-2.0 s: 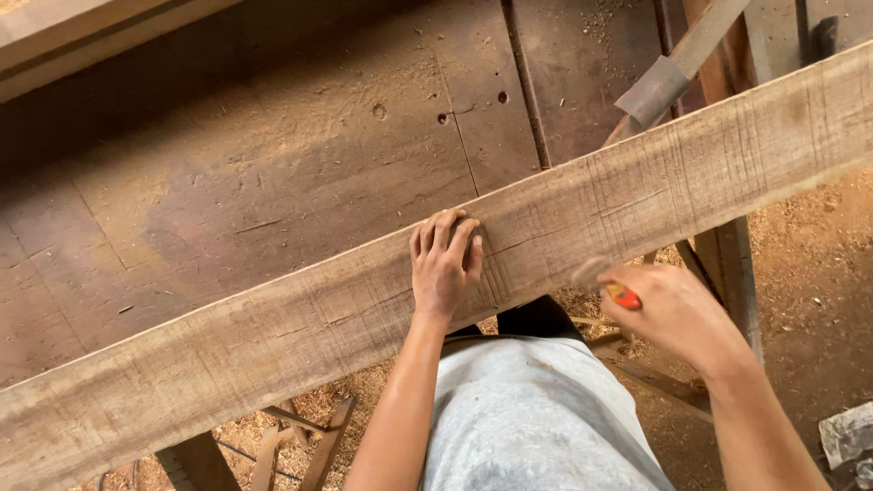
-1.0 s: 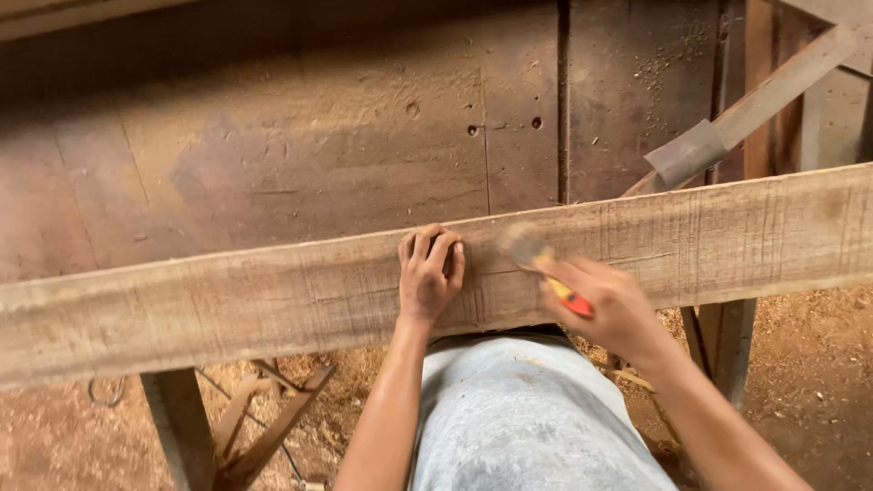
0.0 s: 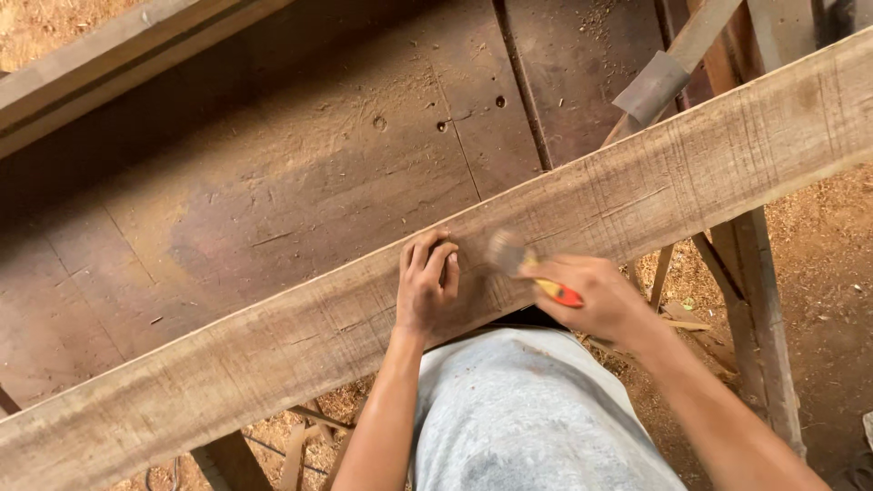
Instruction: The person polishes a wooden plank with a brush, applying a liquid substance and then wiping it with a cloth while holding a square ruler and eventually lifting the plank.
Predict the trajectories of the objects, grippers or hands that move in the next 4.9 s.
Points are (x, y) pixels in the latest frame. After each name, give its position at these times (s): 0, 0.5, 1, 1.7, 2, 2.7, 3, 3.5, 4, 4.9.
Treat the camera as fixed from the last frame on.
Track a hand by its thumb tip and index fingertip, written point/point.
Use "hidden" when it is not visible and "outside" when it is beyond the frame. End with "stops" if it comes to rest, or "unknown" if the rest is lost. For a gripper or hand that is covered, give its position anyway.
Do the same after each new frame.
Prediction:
paintbrush with yellow and red handle: (532, 270) (591, 302) (556, 323) (520, 363) (526, 325) (533, 315) (521, 286) (502, 278) (473, 261) (489, 251)
left hand: (451, 256)/(453, 247) (449, 256)/(451, 249) (444, 258)/(446, 250) (437, 263)/(440, 255) (437, 275)/(439, 259) (453, 288)/(454, 268) (446, 291)/(444, 270) (430, 288)/(429, 264) (431, 276)/(424, 248) (428, 272)/(423, 249)
right hand: (531, 296)/(518, 271) (584, 313)/(574, 294) (560, 323)/(554, 314) (520, 365)/(517, 342) (534, 359)/(530, 330) (529, 327)/(524, 305) (522, 299)/(521, 277) (500, 289)/(500, 268) (477, 285)/(476, 261) (498, 280)/(495, 256)

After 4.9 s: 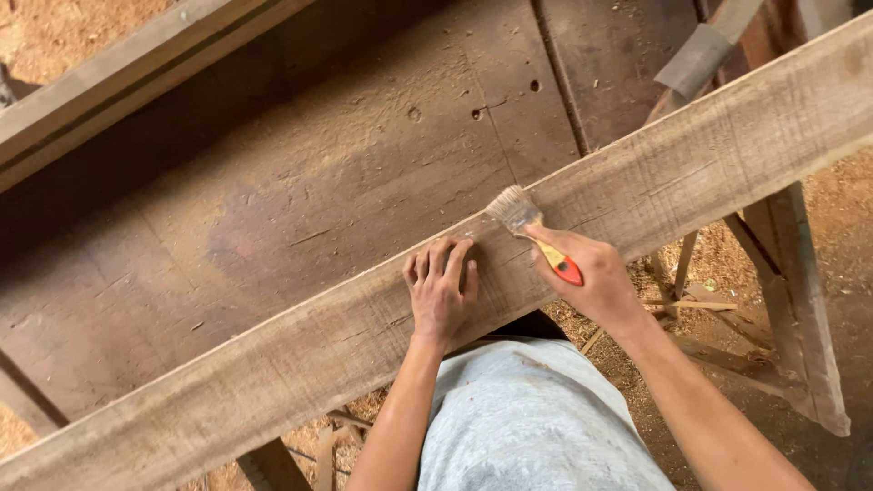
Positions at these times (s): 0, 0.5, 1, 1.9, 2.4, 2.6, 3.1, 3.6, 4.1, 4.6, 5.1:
paintbrush with yellow and red handle: (537, 237) (551, 260) (584, 281) (600, 284) (629, 312) (557, 315) (596, 317) (558, 345) (547, 321) (551, 312) (539, 284)
left hand: (473, 264)/(466, 242) (473, 263)/(465, 242) (475, 272)/(471, 251) (473, 273)/(469, 255) (470, 270)/(468, 255) (468, 269)/(466, 254) (440, 290)/(435, 280) (438, 275)/(435, 269) (438, 271)/(435, 266) (429, 276)/(428, 273) (426, 275)/(425, 270)
right hand: (549, 265)/(543, 242) (558, 284)/(545, 264) (568, 282)/(562, 276) (584, 287)/(585, 276) (603, 322)/(600, 294) (563, 342)/(556, 317) (595, 317)/(589, 303) (565, 338)/(558, 326) (537, 326)/(531, 322) (529, 317)/(522, 309) (515, 305)/(513, 300)

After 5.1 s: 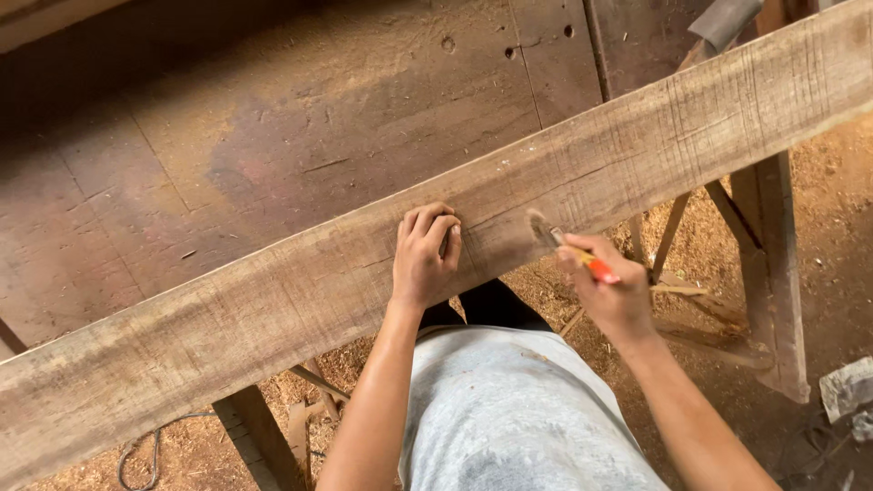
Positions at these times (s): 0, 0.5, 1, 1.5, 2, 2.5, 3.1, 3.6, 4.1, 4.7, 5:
paintbrush with yellow and red handle: (570, 248) (537, 193) (563, 187) (545, 227) (522, 231) (503, 280) (533, 253) (529, 305) (516, 284) (498, 243) (546, 256)
left hand: (455, 229)/(454, 225) (435, 235)/(432, 229) (435, 239)/(430, 232) (435, 241)/(431, 234) (435, 244)/(423, 227) (428, 240)/(425, 221) (421, 238)/(419, 225) (420, 246)/(417, 230) (421, 252)/(417, 236) (429, 256)/(425, 239) (409, 254)/(413, 243)
right hand: (545, 267)/(539, 264) (540, 210)/(540, 190) (548, 196)/(550, 185) (530, 237)/(529, 230) (515, 239)/(518, 241) (505, 267)/(502, 260) (522, 271)/(514, 253) (517, 308)/(516, 293) (496, 286)/(497, 280) (485, 252)/(487, 248) (520, 236)/(515, 242)

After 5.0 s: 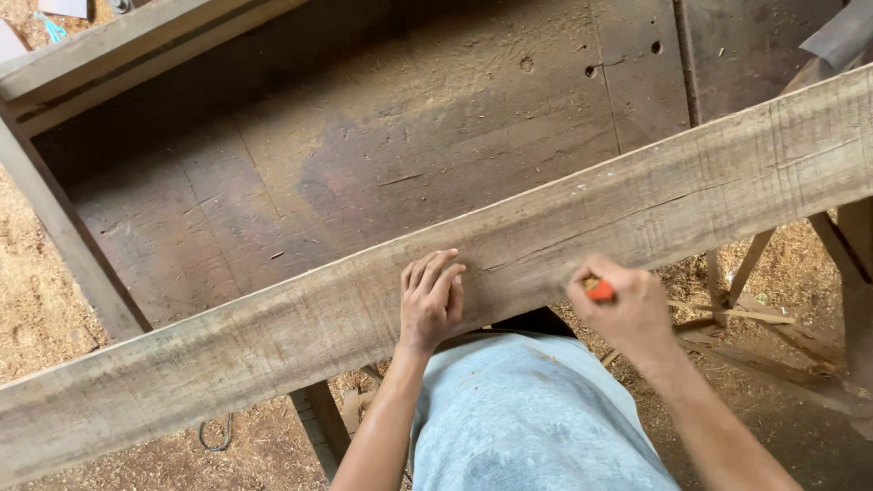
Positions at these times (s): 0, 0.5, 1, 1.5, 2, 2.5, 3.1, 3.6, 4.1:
paintbrush with yellow and red handle: (591, 284) (535, 277) (492, 266) (474, 257) (467, 270) (527, 290) (501, 289) (475, 280) (463, 254)
left hand: (453, 280)/(457, 269) (440, 273)/(439, 262) (437, 274)/(436, 259) (434, 276)/(436, 266) (426, 278)/(428, 268) (417, 274)/(417, 265) (420, 272)/(419, 262) (414, 273)/(415, 265) (405, 279)/(403, 270)
right hand: (563, 264)/(558, 269) (523, 279)/(519, 279) (497, 284)/(497, 277) (485, 285)/(484, 271) (469, 284)/(471, 278) (500, 274)/(510, 287) (492, 286)/(489, 276) (481, 295)/(475, 281) (474, 280)/(468, 263)

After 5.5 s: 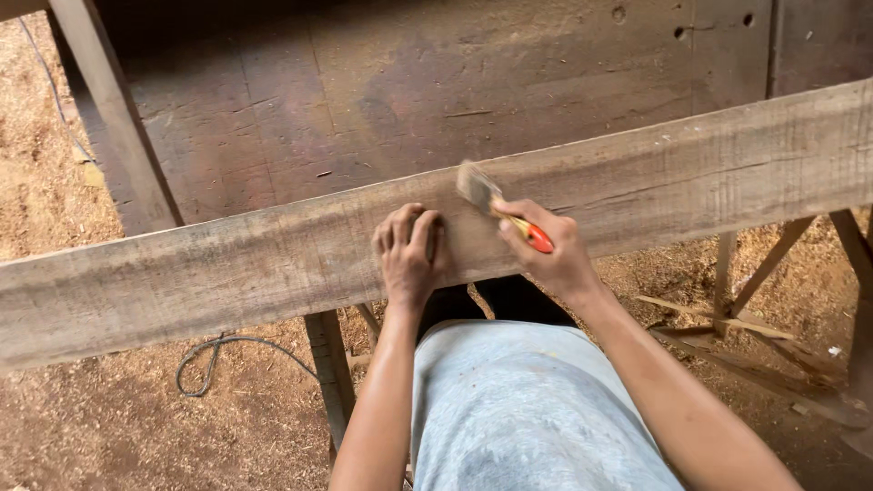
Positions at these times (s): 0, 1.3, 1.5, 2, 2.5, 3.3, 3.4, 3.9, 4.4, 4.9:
paintbrush with yellow and red handle: (505, 211) (466, 229) (539, 284) (556, 307) (497, 323) (460, 235) (503, 264) (521, 282) (533, 279) (521, 260)
left hand: (440, 232)/(432, 216) (425, 244)/(423, 225) (420, 243)/(421, 228) (411, 243)/(412, 230) (402, 239)/(403, 226) (392, 235)/(392, 225) (393, 232)/(392, 223) (393, 229)/(391, 221) (387, 229)/(386, 223) (383, 226)/(380, 218)
right hand: (509, 235)/(501, 218) (472, 253)/(475, 231) (527, 267)/(526, 271) (533, 303)/(532, 300) (508, 339)/(505, 325) (457, 245)/(454, 244) (499, 251)/(501, 258) (513, 263)/(519, 270) (520, 259)/(526, 260) (508, 252)/(512, 260)

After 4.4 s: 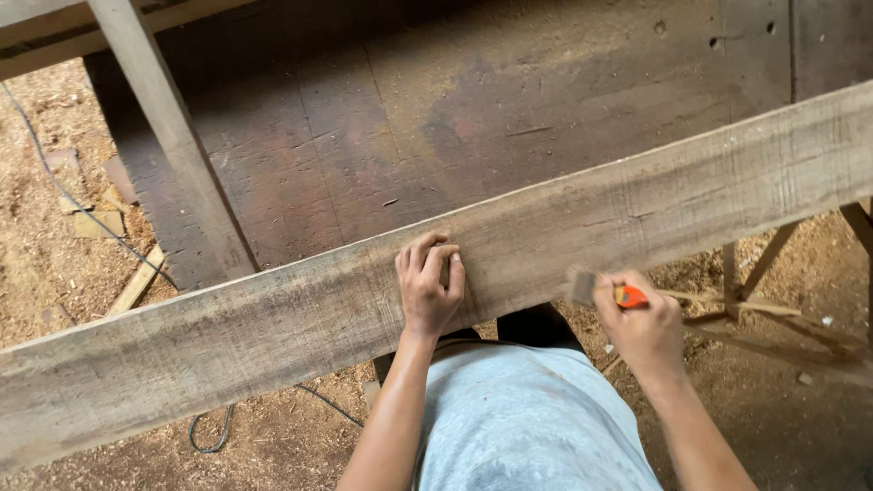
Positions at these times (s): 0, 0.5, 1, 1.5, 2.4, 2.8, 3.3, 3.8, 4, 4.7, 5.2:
paintbrush with yellow and red handle: (607, 292) (592, 275) (590, 279) (589, 284) (491, 319) (486, 335) (545, 311) (574, 307) (579, 318) (484, 338) (514, 243)
left hand: (455, 255)/(453, 249) (448, 251)/(444, 244) (445, 249)/(444, 242) (440, 254)/(436, 246) (420, 258)/(417, 251) (416, 255)/(412, 250) (416, 255)/(412, 250) (415, 255)/(412, 250) (415, 257)/(412, 251) (390, 271)/(386, 265) (395, 268)/(390, 263)
right hand: (593, 274)/(595, 274) (580, 268)/(581, 275) (578, 274)/(578, 280) (562, 272)/(568, 267) (491, 326)/(490, 306) (484, 342)/(481, 317) (526, 325)/(522, 314) (563, 317)/(563, 315) (573, 326)/(569, 315) (480, 342)/(481, 336) (495, 266)/(496, 244)

